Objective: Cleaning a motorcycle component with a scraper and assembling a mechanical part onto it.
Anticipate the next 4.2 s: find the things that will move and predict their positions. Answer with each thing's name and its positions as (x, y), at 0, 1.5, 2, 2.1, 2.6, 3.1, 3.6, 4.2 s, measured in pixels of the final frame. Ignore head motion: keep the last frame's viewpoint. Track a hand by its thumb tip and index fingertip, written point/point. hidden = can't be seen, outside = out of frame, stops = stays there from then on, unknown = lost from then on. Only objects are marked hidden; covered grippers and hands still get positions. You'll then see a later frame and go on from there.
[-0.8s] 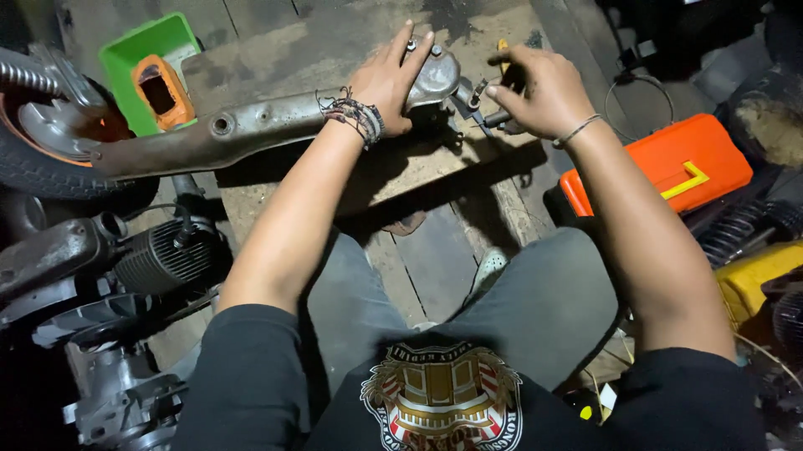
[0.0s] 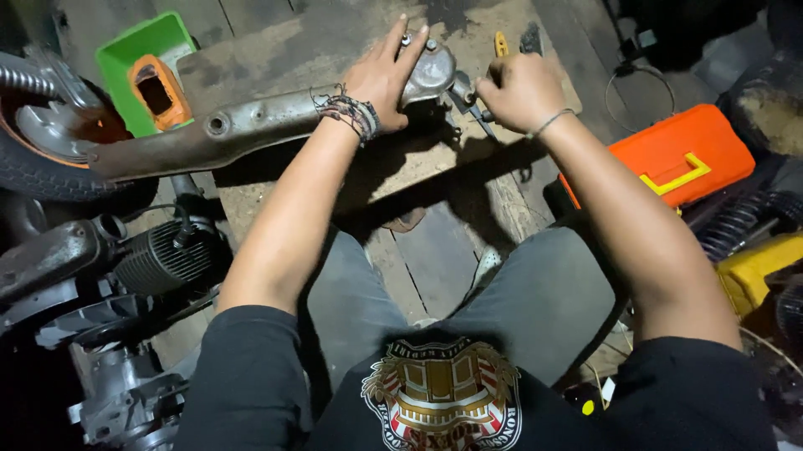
right hand: (479, 75)/(502, 99) (477, 99)/(485, 91) (464, 90)/(485, 98) (469, 90)/(487, 93) (482, 102)/(493, 93) (481, 109)/(479, 91) (474, 104)/(480, 96) (474, 97)/(477, 87)

